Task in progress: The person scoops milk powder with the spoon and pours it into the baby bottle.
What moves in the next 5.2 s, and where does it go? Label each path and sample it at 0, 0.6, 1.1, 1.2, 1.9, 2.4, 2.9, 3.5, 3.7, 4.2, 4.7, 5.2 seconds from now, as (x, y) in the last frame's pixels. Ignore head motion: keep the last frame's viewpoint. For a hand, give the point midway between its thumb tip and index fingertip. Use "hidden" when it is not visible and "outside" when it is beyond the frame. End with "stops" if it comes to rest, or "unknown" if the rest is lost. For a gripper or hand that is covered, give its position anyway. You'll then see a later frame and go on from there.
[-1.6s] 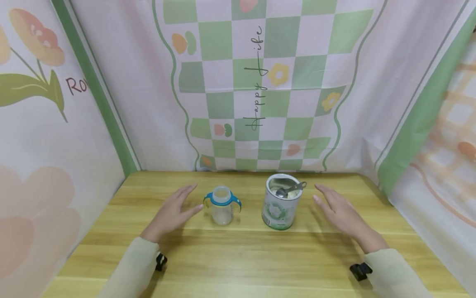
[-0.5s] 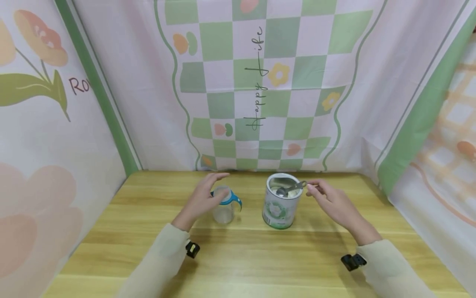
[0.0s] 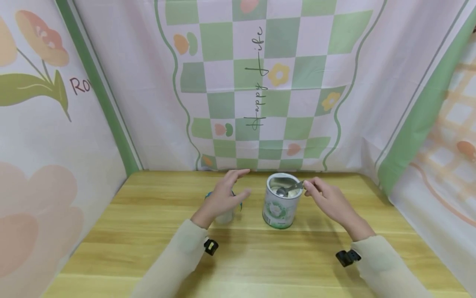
metal measuring spoon: (291, 189) (290, 189) (290, 188) (291, 188) (290, 189) (287, 186) (284, 186) (281, 190) (281, 190) (284, 189) (287, 188) (290, 184)
left hand: (260, 180) (278, 185) (288, 186) (289, 185) (291, 185) stops
right hand: (314, 185) (311, 184) (311, 183) (311, 184) (312, 187) (305, 185) (299, 187) (294, 191) (295, 190) (299, 187) (308, 185) (311, 181)

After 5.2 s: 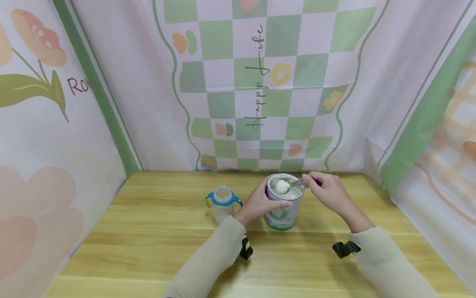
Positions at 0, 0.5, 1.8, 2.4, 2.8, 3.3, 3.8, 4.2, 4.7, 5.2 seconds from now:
metal measuring spoon: (292, 185) (294, 187) (294, 187) (294, 186) (296, 185) (294, 183) (292, 180) (287, 176) (274, 175) (257, 174)
right hand: (313, 182) (314, 185) (314, 185) (318, 183) (321, 181) (320, 179) (318, 176) (312, 173) (299, 173) (282, 171)

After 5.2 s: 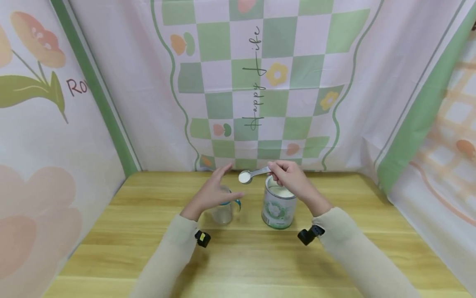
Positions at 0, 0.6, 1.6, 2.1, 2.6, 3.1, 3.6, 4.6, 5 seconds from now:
metal measuring spoon: (254, 174) (237, 174) (225, 182) (224, 187) (222, 191) stops
left hand: (248, 178) (238, 191) (233, 195) stops
right hand: (279, 170) (260, 171) (245, 179) (239, 184) (240, 192) (240, 197) stops

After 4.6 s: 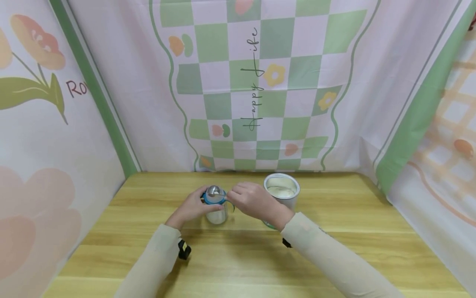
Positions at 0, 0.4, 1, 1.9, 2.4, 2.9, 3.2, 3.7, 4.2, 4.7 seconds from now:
metal measuring spoon: (219, 193) (220, 191) (224, 184) (245, 175) (265, 172) (282, 175) (283, 179) (285, 186) (284, 187) (282, 188)
left hand: (230, 195) (230, 195) (230, 194) (235, 189) (245, 185) (257, 184) (268, 185) (279, 188) (284, 187) (287, 187)
right hand: (239, 199) (239, 196) (242, 185) (267, 175) (288, 174) (303, 178) (305, 181) (301, 183) stops

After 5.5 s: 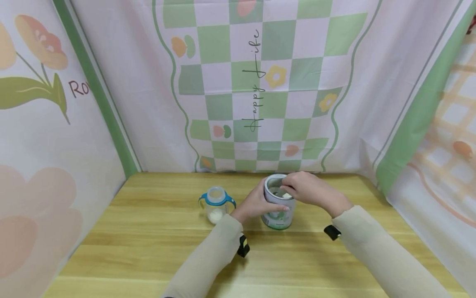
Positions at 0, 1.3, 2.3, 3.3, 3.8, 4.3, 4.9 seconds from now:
metal measuring spoon: (281, 190) (282, 192) (286, 187) (288, 186) stops
right hand: (296, 191) (297, 190) (308, 185) (309, 185) (313, 185) (317, 184) (316, 181)

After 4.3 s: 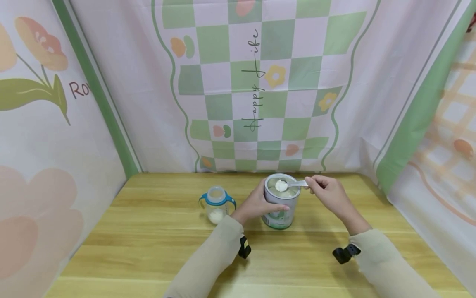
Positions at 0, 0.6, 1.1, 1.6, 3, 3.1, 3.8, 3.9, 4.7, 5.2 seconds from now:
metal measuring spoon: (292, 185) (291, 183) (289, 177) (280, 173) (238, 175) (236, 176) (228, 180) (227, 180) (223, 186) (222, 190)
left hand: (291, 191) (287, 186) (283, 183) (275, 178) (235, 180) (234, 181) (230, 193) (230, 194) stops
right hand: (317, 184) (316, 181) (314, 176) (305, 172) (261, 173) (260, 174) (248, 176) (248, 177) (242, 185) (240, 191)

